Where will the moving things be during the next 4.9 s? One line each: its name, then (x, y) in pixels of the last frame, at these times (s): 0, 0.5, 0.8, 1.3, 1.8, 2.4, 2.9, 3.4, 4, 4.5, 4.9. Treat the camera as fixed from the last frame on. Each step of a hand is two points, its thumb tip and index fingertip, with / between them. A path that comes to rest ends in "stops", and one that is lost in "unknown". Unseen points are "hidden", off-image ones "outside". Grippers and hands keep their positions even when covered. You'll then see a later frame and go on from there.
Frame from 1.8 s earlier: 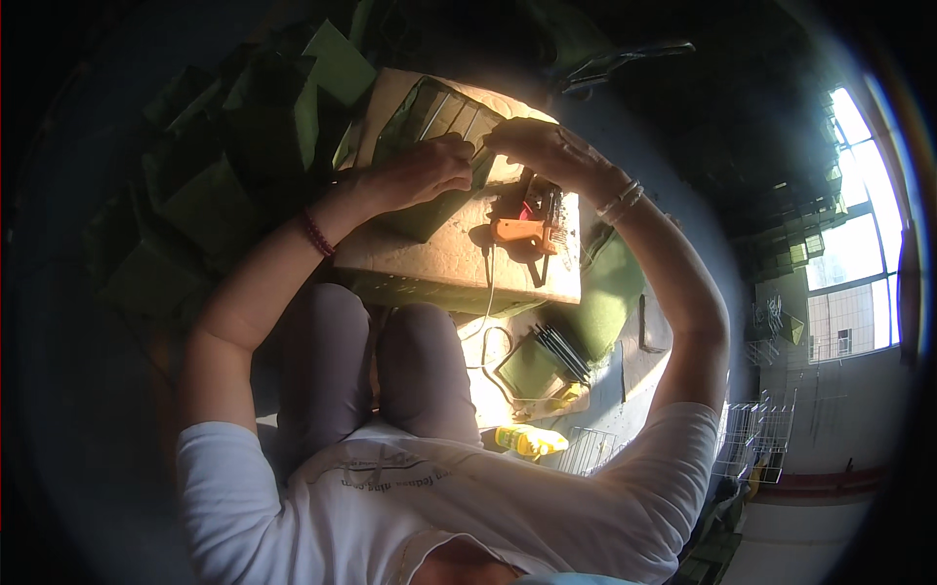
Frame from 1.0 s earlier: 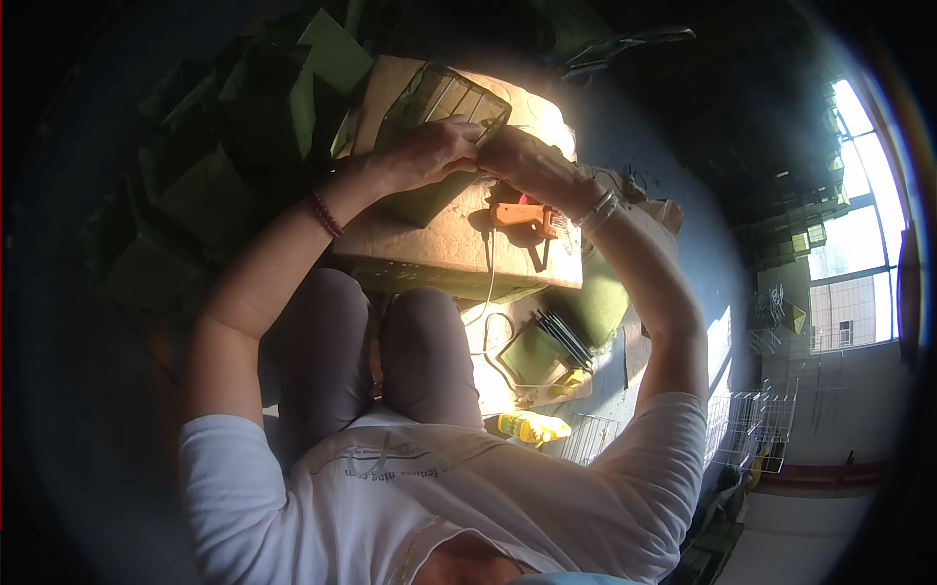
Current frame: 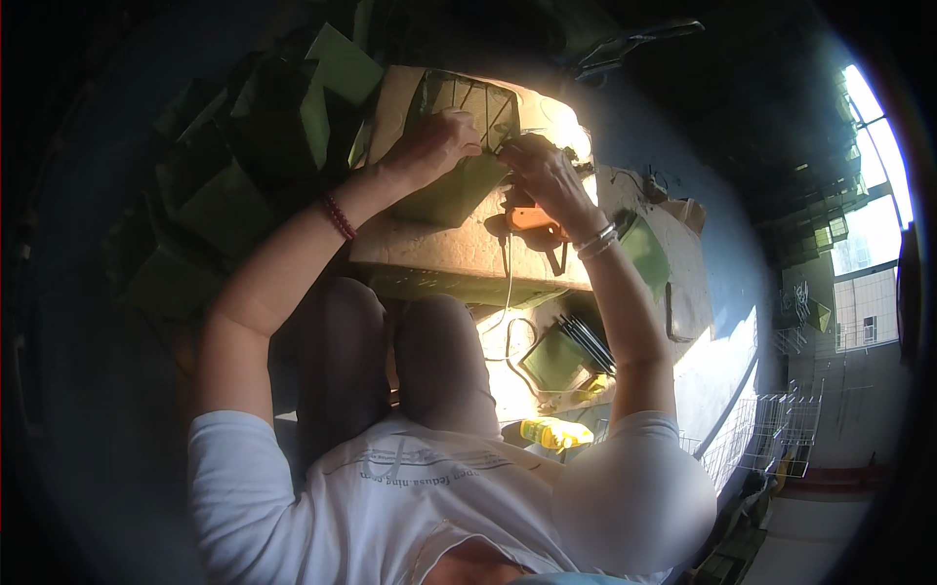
wire basket covered in green fabric: (461, 143) (459, 139) (463, 140) (467, 139) (470, 138) (454, 133) (449, 140) (446, 140) stops
left hand: (472, 152)/(473, 145) (420, 167)/(437, 146) (446, 148)/(449, 140) (423, 168)/(436, 152) (460, 157)/(463, 147) (445, 154)/(457, 141) (457, 117)/(465, 106) (465, 150)/(465, 147) (450, 147)/(448, 141) (460, 147)/(463, 138) (469, 168)/(472, 157)
right hand: (511, 171)/(509, 160) (470, 172)/(462, 143) (474, 156)/(469, 141) (478, 171)/(475, 154) (482, 169)/(473, 155) (481, 175)/(478, 151) (510, 148)/(502, 133) (481, 167)/(477, 161) (469, 154)/(466, 154) (480, 156)/(469, 145) (491, 170)/(487, 155)

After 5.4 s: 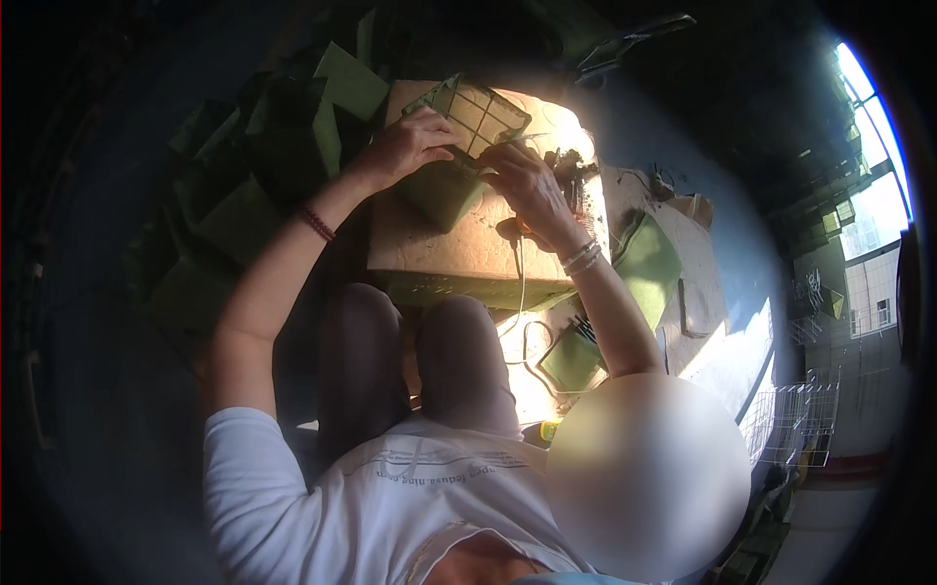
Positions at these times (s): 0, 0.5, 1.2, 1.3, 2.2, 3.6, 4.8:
left hand: (450, 156)/(458, 143) (442, 106)/(445, 105) (448, 142)/(453, 128) (452, 164)/(459, 149) (478, 164)/(468, 158) (494, 173)/(476, 172) (462, 147)/(463, 135)
right hand: (488, 180)/(485, 166) (484, 160)/(483, 153) (477, 176)/(470, 159) (472, 177)/(466, 163) (511, 123)/(512, 109) (500, 110)/(504, 111) (497, 168)/(500, 146)

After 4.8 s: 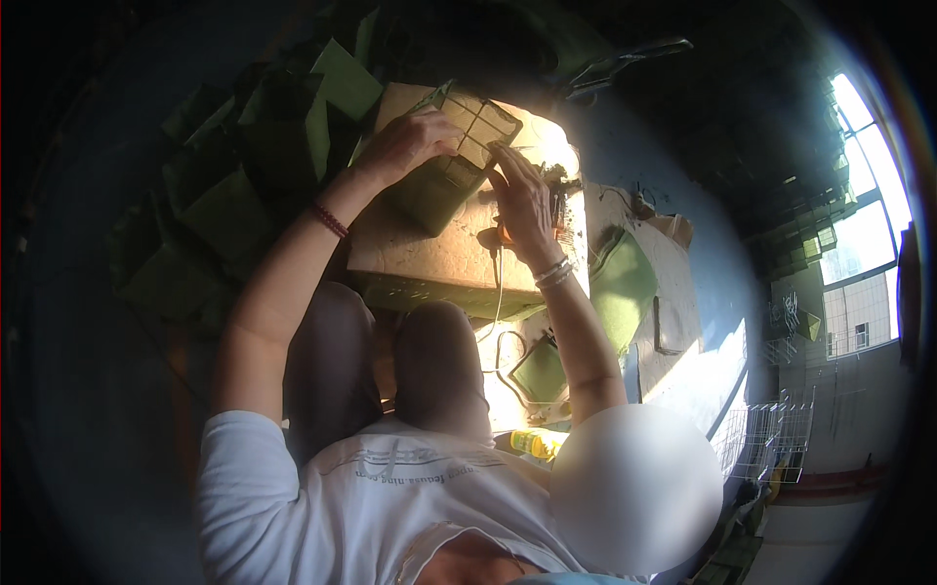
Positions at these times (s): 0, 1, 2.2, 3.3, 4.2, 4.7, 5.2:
wire basket covered in green fabric: (451, 158) (442, 147) (439, 156) (449, 152) (424, 156) (454, 156) (454, 156)
orange hot glue gun: (536, 222) (536, 222) (536, 222) (536, 222) (532, 204) (573, 235) (561, 217)
left hand: (455, 153)/(457, 141) (424, 134)/(424, 127) (427, 139)/(423, 134) (423, 90)/(390, 78) (429, 94)/(407, 79) (543, 213)/(526, 207) (534, 272)/(533, 261)
right hand: (487, 177)/(492, 155) (464, 166)/(458, 147) (479, 139)/(479, 136) (534, 141)/(523, 142) (558, 235)/(572, 230) (564, 249)/(573, 240) (550, 263)/(544, 252)

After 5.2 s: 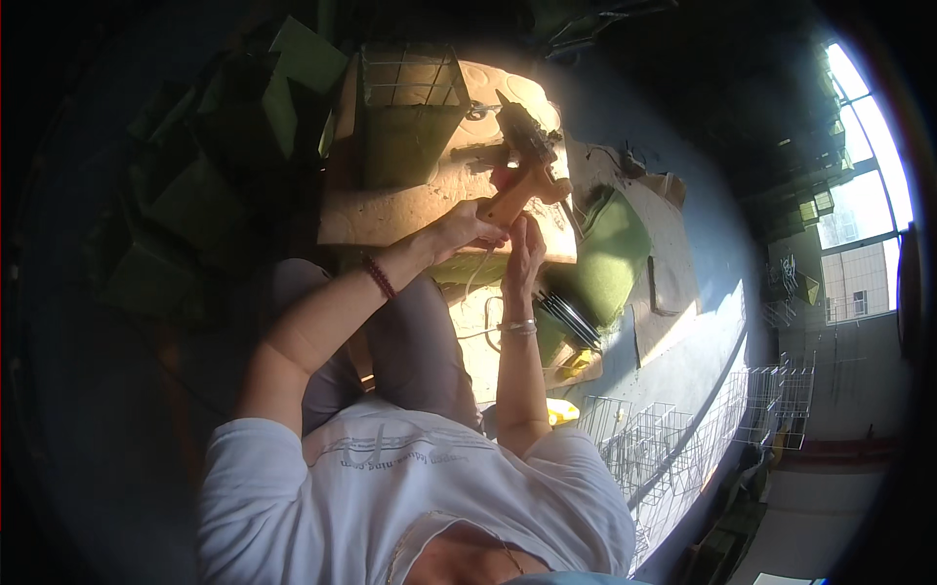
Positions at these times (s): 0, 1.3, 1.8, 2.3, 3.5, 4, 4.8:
wire basket covered in green fabric: (408, 116) (450, 129) stops
orange hot glue gun: (527, 167) (481, 242) (468, 240) (475, 239) (473, 241) (487, 242) (504, 245)
left hand: (506, 230)/(505, 218) (441, 77)/(439, 70) stops
right hand: (525, 219)/(518, 209) (467, 281)/(456, 262) (453, 279)/(446, 266) (459, 278)/(450, 265) (455, 277)/(451, 266) (468, 274)/(465, 258) (481, 278)/(482, 259)

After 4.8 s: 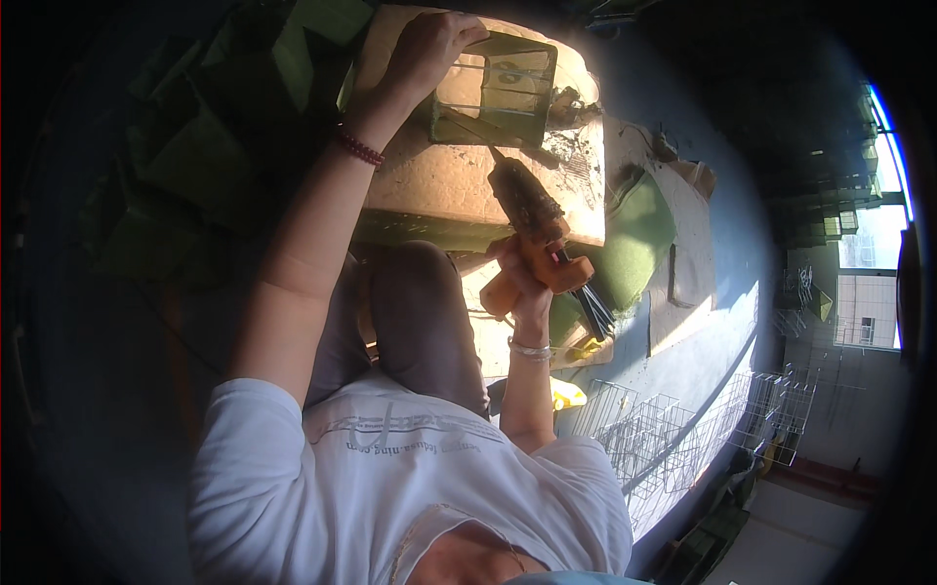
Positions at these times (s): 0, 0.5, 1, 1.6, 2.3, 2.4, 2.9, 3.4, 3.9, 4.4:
wire basket covered in green fabric: (490, 91) (490, 90) (489, 91) (489, 91) (473, 74) (464, 71) (420, 86) (423, 94) stops
orange hot glue gun: (537, 228) (551, 230) (562, 232) (568, 232) (570, 228) (584, 216) (556, 153) (539, 155) stops
green fabric square: hidden hidden hidden hidden hidden hidden hidden (570, 317) (542, 317) (580, 297)
right hand: (506, 259)/(510, 238) (521, 255)/(522, 239) (533, 252)/(539, 239) (539, 252)/(547, 236) (564, 248)/(547, 226) (580, 228)/(559, 208) (566, 145)/(542, 140) (565, 304)/(563, 304) (551, 319)/(556, 322) (600, 293)/(596, 291)

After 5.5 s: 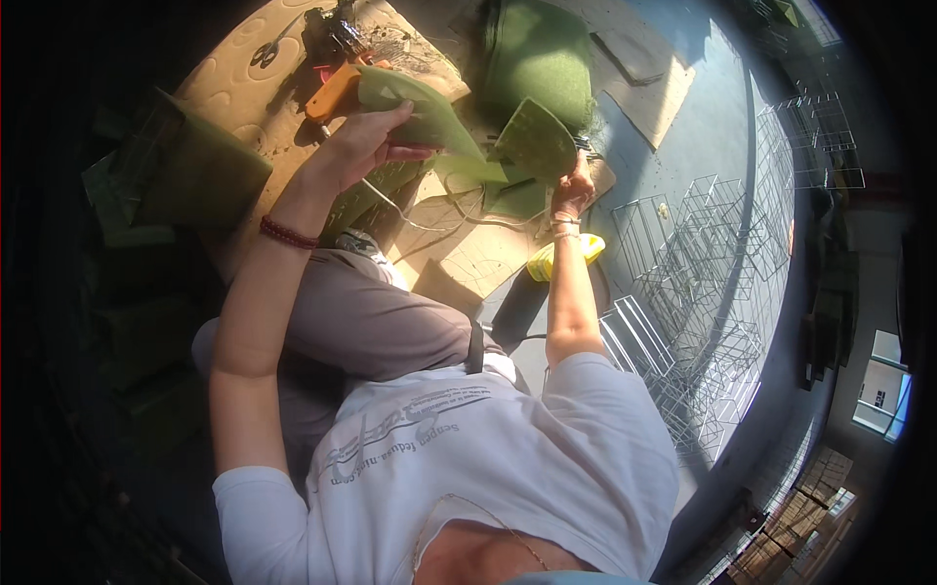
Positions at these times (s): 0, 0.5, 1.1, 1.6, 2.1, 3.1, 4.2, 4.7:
green fabric square: (414, 113) (270, 164) (134, 159) (138, 140) (153, 139) (157, 137) (162, 135) (166, 126)
green fabric square: (536, 142) (453, 182) stops
left hand: (416, 101)/(433, 107) (280, 184)/(298, 168) (111, 216)/(112, 202) (105, 151)/(108, 148) (119, 152)/(121, 154) (124, 158)/(125, 159) (120, 153)/(129, 148) (123, 151)/(130, 148)
right hand: (569, 170)/(580, 151) (444, 125)/(430, 129) (228, 88)/(237, 98) (196, 66)/(217, 80) (207, 73)/(224, 86) (214, 78)/(231, 91) (201, 65)/(210, 75) (203, 31)/(206, 36)

